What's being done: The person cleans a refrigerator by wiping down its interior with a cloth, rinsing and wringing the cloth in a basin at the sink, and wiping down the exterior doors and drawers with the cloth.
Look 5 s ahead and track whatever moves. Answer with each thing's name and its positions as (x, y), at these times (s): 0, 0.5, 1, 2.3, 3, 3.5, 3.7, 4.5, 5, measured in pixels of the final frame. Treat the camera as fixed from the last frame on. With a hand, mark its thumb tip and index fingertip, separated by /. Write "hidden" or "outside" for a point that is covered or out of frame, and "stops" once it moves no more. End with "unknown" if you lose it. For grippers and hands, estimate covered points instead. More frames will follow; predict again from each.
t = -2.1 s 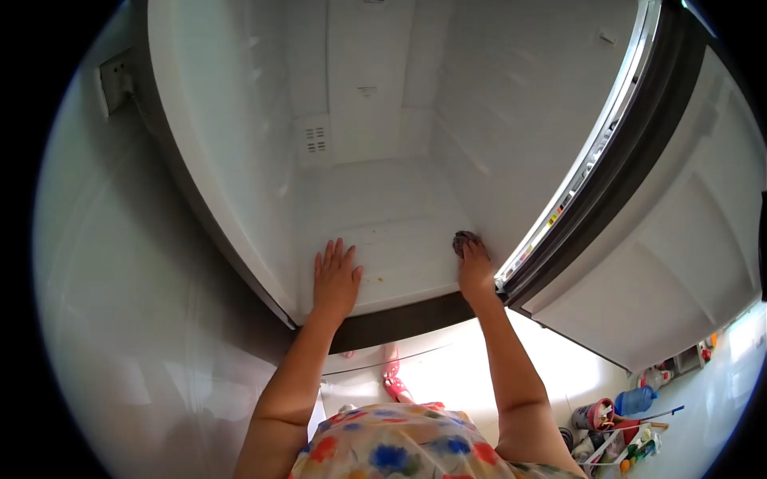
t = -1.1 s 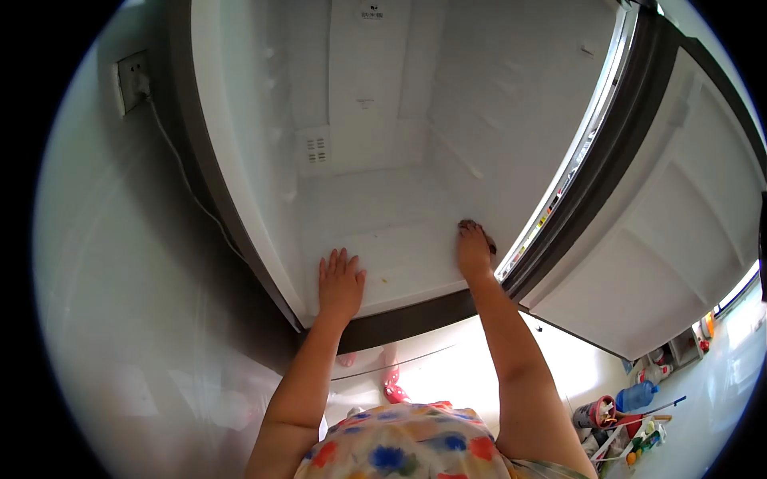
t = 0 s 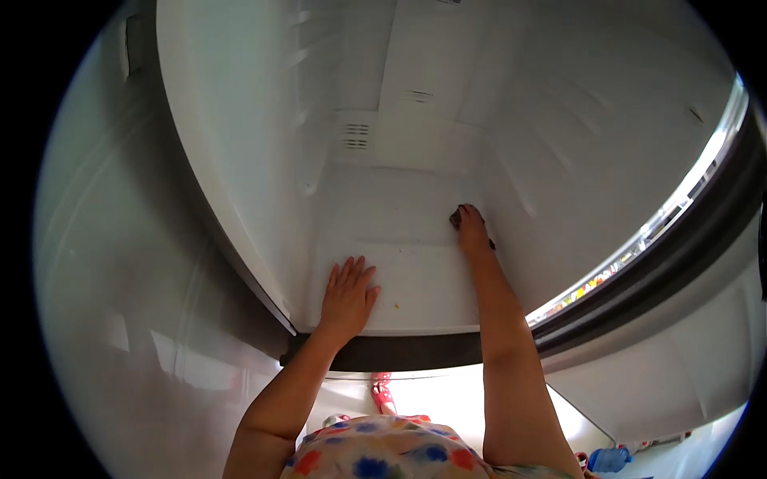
small gray-brown cloth: (463, 222) (459, 192) (356, 156) (383, 180) (352, 158) (332, 119) (323, 126) (326, 249) (339, 132)
right hand: (462, 223)/(462, 208) (436, 181)/(443, 176) (360, 147)/(358, 140) (385, 168)/(377, 166) (354, 162)/(349, 159) (332, 107)/(334, 100) (325, 114)/(328, 103) (345, 242)/(329, 236) (345, 112)/(344, 112)

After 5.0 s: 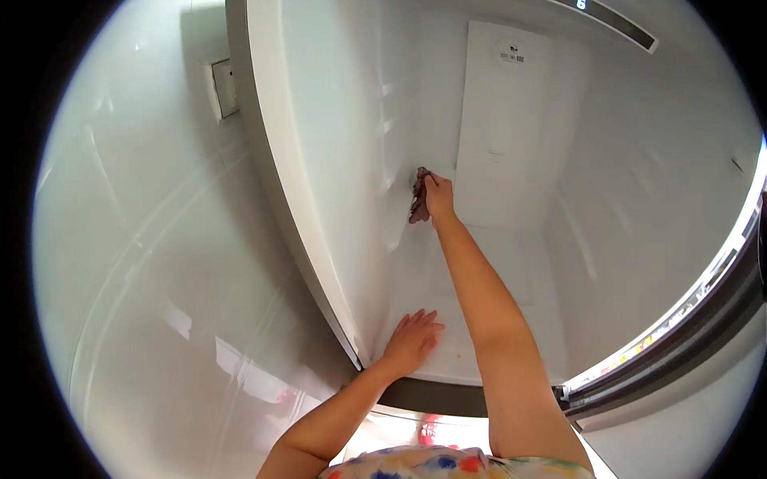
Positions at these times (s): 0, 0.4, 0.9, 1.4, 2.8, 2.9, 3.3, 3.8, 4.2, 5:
small gray-brown cloth: (419, 196) (414, 205) (400, 263) (477, 275) (533, 250) (528, 247) (483, 236) (425, 222) (425, 267) (415, 233)
left hand: (435, 339)/(439, 328) (434, 339)/(440, 328) (434, 339)/(438, 331) (428, 336)/(431, 345) (422, 328)/(422, 328) stops
right hand: (425, 178)/(424, 177) (415, 187)/(417, 184) (402, 249)/(402, 241) (484, 255)/(484, 247) (537, 253)/(537, 242) (528, 255)/(529, 242) (483, 249)/(477, 236) (429, 226)/(421, 214) (436, 272)/(422, 263) (415, 229)/(412, 222)

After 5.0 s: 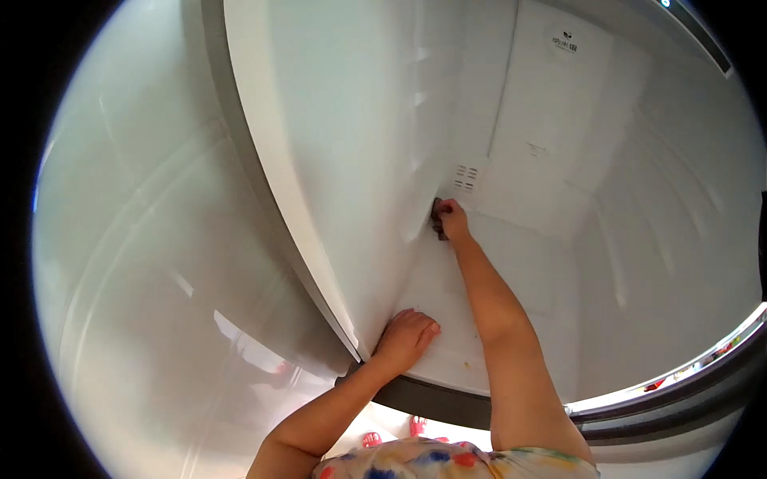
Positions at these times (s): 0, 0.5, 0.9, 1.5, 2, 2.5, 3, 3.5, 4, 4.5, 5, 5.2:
small gray-brown cloth: (439, 218) (416, 300) (455, 218) (457, 210) (461, 238) (450, 291) (465, 236) (436, 238) (433, 315) (507, 253) (493, 266) (488, 289)
right hand: (440, 214)/(438, 206) (429, 298)/(415, 296) (458, 205)/(456, 193) (458, 224)/(451, 210) (465, 249)/(455, 234) (462, 302)/(446, 293) (470, 219)/(468, 209) (444, 242)/(434, 236) (446, 316)/(432, 310) (508, 243)/(504, 234) (496, 272)/(492, 267) (495, 292)/(490, 288)

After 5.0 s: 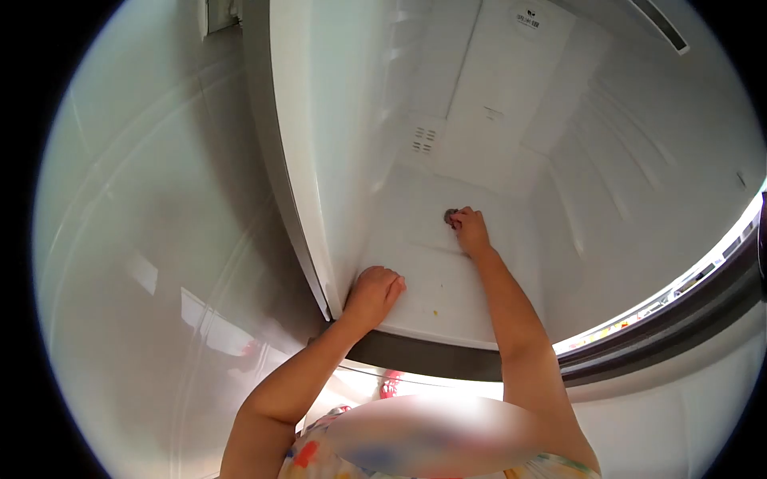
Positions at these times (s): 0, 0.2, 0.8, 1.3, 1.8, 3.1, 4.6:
small gray-brown cloth: (453, 218) (451, 239) (489, 252) (505, 209) (475, 198) (492, 242) (465, 274)
right hand: (457, 224)/(452, 219) (458, 241)/(452, 238) (493, 240)/(489, 234) (499, 219)/(508, 204) (480, 205)/(474, 193) (499, 230)/(495, 224) (473, 282)/(467, 271)

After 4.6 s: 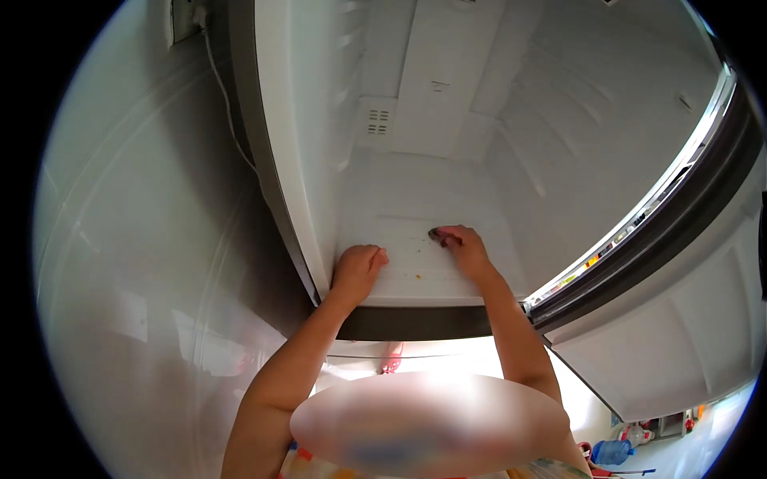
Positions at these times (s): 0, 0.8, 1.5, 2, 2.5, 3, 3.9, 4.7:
small gray-brown cloth: (439, 236) (386, 212) (414, 185) (417, 193) (416, 204) (419, 168) (444, 234) (422, 236)
right hand: (448, 242)/(440, 233) (390, 211)/(385, 210) (415, 185)/(415, 183) (418, 188)/(418, 186) (418, 197)/(419, 198) (419, 164)/(418, 155) (457, 235)/(453, 227) (428, 246)/(423, 234)

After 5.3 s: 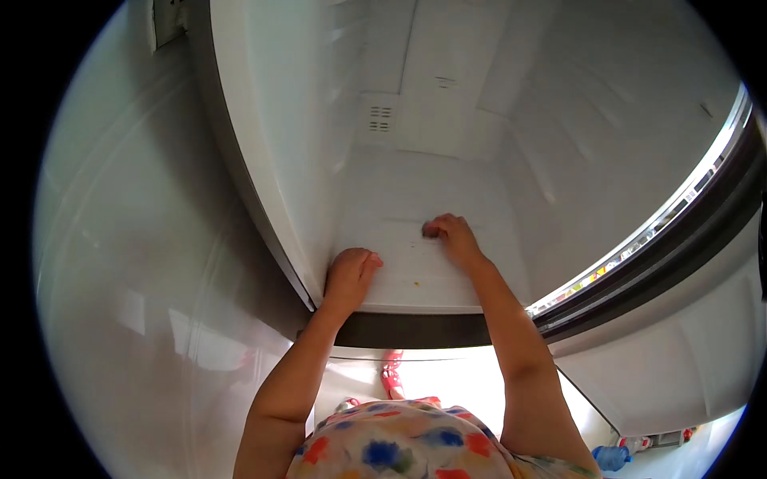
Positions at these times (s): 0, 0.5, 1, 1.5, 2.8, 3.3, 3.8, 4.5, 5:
small gray-brown cloth: (430, 229) (490, 219) (479, 244) (512, 272) (505, 235) (392, 222) (344, 236) (356, 195) (342, 256)
left hand: (374, 257)/(375, 263) (371, 258)/(373, 265) (376, 257)/(377, 264) (377, 257)/(378, 264) (379, 270)/(380, 274) (359, 298)/(367, 305) (332, 305)/(342, 314) (319, 310)/(329, 316) (338, 309)/(348, 316)
right hand: (442, 233)/(426, 230) (495, 223)/(491, 217) (478, 254)/(478, 243) (511, 285)/(514, 275) (502, 240)/(503, 234) (387, 238)/(383, 225) (350, 239)/(343, 233) (361, 194)/(353, 190) (348, 259)/(336, 256)

